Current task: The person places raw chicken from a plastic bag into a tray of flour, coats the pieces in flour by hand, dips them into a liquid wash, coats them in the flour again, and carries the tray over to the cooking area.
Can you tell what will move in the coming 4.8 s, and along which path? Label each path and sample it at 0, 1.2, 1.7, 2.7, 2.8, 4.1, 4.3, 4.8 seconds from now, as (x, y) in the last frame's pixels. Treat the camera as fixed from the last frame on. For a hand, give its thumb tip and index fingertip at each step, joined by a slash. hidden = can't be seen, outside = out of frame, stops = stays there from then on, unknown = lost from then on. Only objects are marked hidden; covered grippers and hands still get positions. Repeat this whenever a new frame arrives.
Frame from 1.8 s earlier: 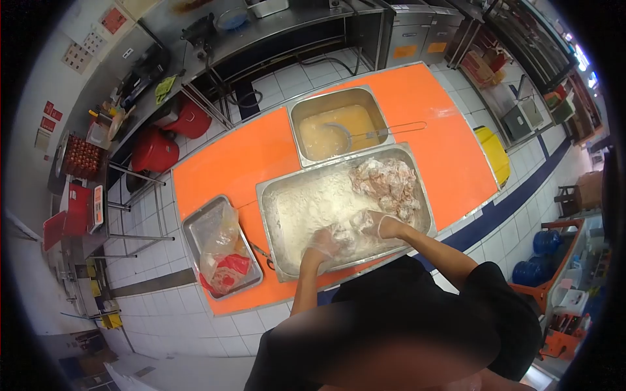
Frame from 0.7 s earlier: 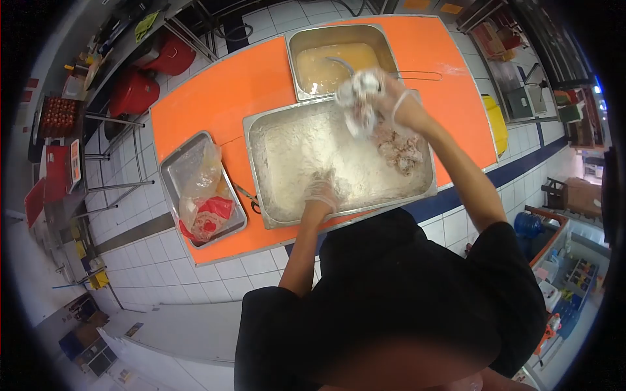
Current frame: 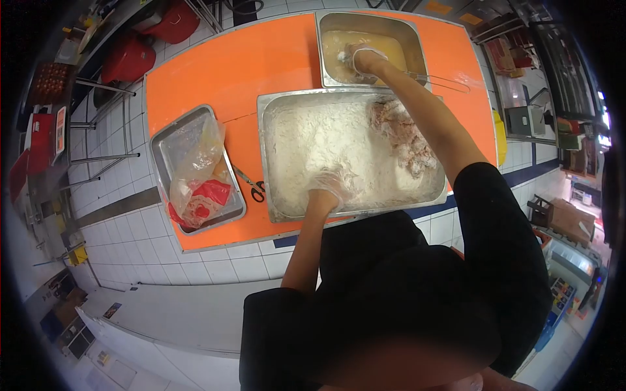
handful of floured chicken: (352, 57) (396, 62) (362, 152) (371, 158) stops
pile of raw chicken pieces: (404, 137) (404, 137) (404, 137) (404, 137) (404, 137) (404, 137) (411, 146) (403, 152)
left hand: (355, 188)/(337, 178) (346, 186)/(328, 176) (357, 174)/(333, 168) (358, 187)/(339, 181) (358, 189)/(338, 182) (346, 152)/(335, 149) (355, 137)/(351, 138) (353, 136)/(354, 139)
right hand: (350, 61)/(351, 54) (425, 75)/(419, 64) (383, 176)/(372, 148) (357, 63)/(356, 57) (356, 67)/(353, 62) (407, 122)/(414, 116) (400, 114)/(408, 104) (396, 118)/(398, 116)

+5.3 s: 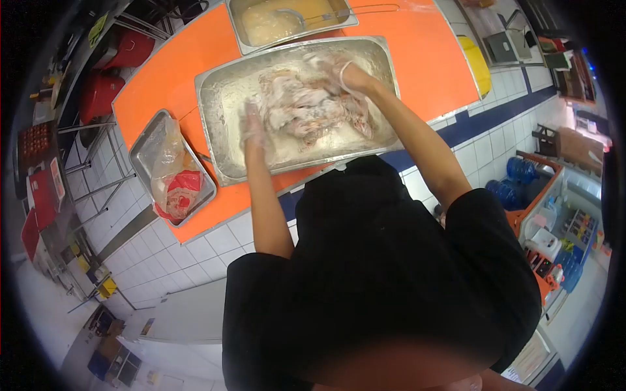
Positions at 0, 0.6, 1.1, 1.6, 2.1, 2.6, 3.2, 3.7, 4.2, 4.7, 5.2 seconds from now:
pile of raw chicken pieces: (313, 105) (308, 111) (300, 111) (305, 108) (308, 107) (309, 103) (311, 102) (314, 103) (307, 94) (304, 95) (296, 94)
left hand: (254, 98)/(256, 103) (267, 109)/(273, 115) (272, 114)/(271, 122) (258, 75)/(245, 90) (264, 75)/(269, 83) (267, 74)/(260, 82) (272, 93)/(268, 97) (281, 109)/(281, 116) (286, 106)/(287, 106) (259, 83)/(244, 83) (252, 70)/(267, 65)
right hand: (318, 68)/(317, 68) (338, 80)/(331, 89) (325, 94)/(316, 100) (314, 64)/(332, 73) (303, 51)/(309, 60) (297, 60)/(307, 65) (318, 70)/(322, 66) (347, 85)/(343, 90) (323, 89)/(319, 94) (321, 47)/(332, 46) (295, 47)/(298, 53)

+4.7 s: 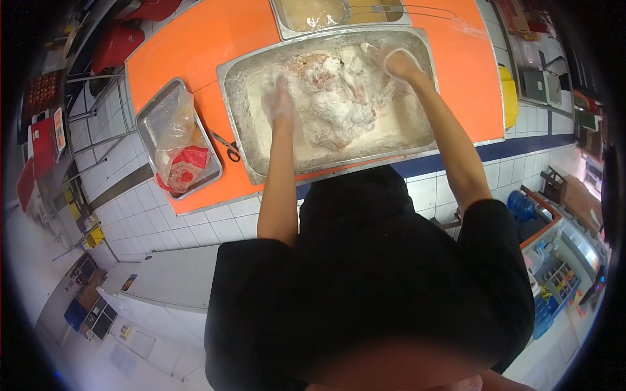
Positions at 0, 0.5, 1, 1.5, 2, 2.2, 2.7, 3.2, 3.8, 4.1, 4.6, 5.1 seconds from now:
pile of raw chicken pieces: (335, 98) (325, 94) (332, 114) (338, 112) (329, 91) (328, 93) (322, 99) (337, 111) (337, 97) (331, 96) (321, 95) (342, 112)
left hand: (289, 76)/(273, 71) (284, 60)/(302, 57) (294, 120)/(283, 113) (308, 112)/(308, 116) (315, 120)/(304, 102) (289, 93)/(280, 90) (294, 75)/(296, 70) (294, 116)/(281, 122) (314, 102)/(295, 80) (281, 89)/(272, 94) (293, 76)/(299, 72) (303, 123)/(295, 125)
right hand: (365, 53)/(375, 52) (336, 45)/(336, 49) (385, 103)/(390, 91) (367, 101)/(359, 104) (368, 103)/(362, 86) (367, 56)/(363, 53) (330, 66)/(323, 64) (383, 102)/(375, 107) (359, 115)/(354, 89) (369, 61)/(369, 63) (338, 59)/(333, 57) (386, 124)/(388, 105)

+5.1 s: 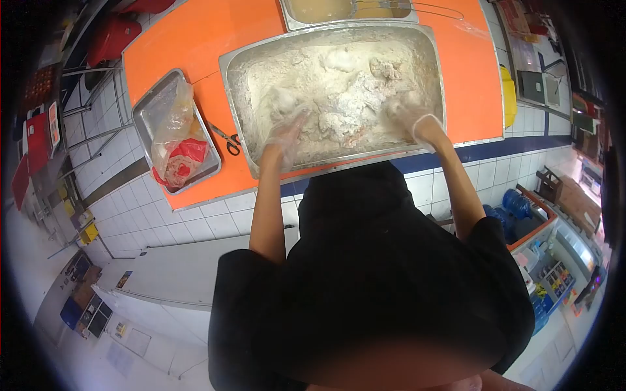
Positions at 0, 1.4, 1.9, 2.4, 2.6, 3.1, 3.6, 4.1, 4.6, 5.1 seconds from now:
pile of raw chicken pieces: (347, 106) (345, 88) (349, 102) (344, 107) (341, 97) (334, 99) (328, 93) (344, 104) (346, 95) (345, 95)
left hand: (308, 115)/(298, 118) (317, 52)/(304, 53) (299, 100)/(292, 92) (319, 104)/(313, 106) (318, 107)/(303, 99) (293, 64)/(282, 68) (293, 75)/(300, 70) (297, 104)/(282, 113) (318, 95)/(306, 85) (285, 69)/(286, 72)
right hand: (391, 119)/(393, 101) (350, 49)/(344, 50) (386, 97)/(383, 73) (362, 94)/(349, 99) (356, 94)/(348, 88) (345, 55)/(364, 49) (337, 77)/(328, 62) (382, 99)/(381, 90) (351, 89)/(342, 90) (372, 49)/(370, 51)

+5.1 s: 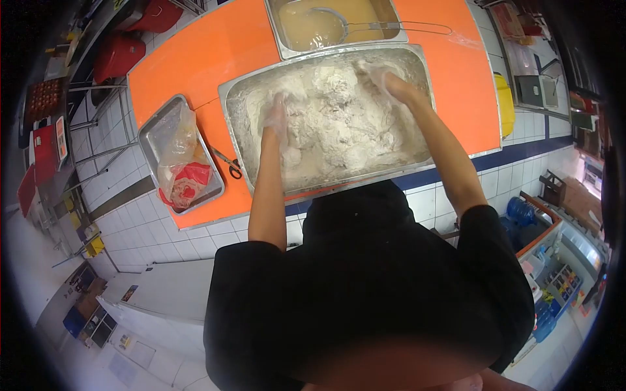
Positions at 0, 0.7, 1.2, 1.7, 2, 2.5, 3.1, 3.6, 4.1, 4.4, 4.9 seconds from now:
pile of raw chicken pieces: (339, 119) (331, 135) (340, 130) (344, 130) (345, 123) (337, 111) (338, 112) (344, 128) (344, 124) (338, 124) (332, 112)
left hand: (282, 96)/(283, 98) (298, 143)/(293, 126) (305, 145)/(287, 154) (324, 149)/(322, 135) (338, 145)/(328, 129) (298, 115)/(271, 110) (314, 85)/(298, 84) (308, 139)/(287, 130) (330, 128)/(319, 130) (324, 134)/(313, 117) (306, 80)/(293, 87)
right hand: (362, 73)/(362, 74) (352, 129)/(349, 112) (375, 132)/(392, 130) (373, 128)/(365, 126) (360, 127)/(351, 122) (370, 81)/(366, 75) (341, 70)/(333, 72) (388, 122)/(389, 116) (358, 127)/(350, 123) (363, 145)/(354, 135) (360, 64)/(353, 67)

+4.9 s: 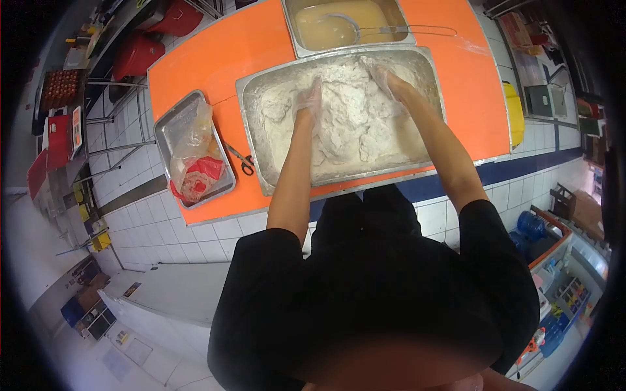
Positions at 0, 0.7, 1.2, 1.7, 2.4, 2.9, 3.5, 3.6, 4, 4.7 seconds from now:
pile of raw chicken pieces: (344, 112) (350, 117) (354, 118) (344, 109) (352, 118) (350, 119) (351, 123) (351, 125) (350, 117) (350, 115)
left hand: (320, 79)/(308, 88) (309, 145)/(298, 129) (342, 129)/(327, 137) (335, 126)/(322, 94) (320, 74)/(327, 79) (326, 124)/(318, 105) (310, 115)/(299, 115) (320, 114)/(310, 114) (329, 109)/(325, 97) (326, 74)/(328, 83)
right hand: (372, 66)/(366, 70) (395, 119)/(391, 116) (387, 111)/(375, 121) (366, 119)/(358, 114) (354, 70)/(349, 76) (394, 100)/(394, 94) (389, 120)/(381, 128) (380, 121)/(373, 128) (356, 126)/(347, 124) (357, 66)/(362, 68)

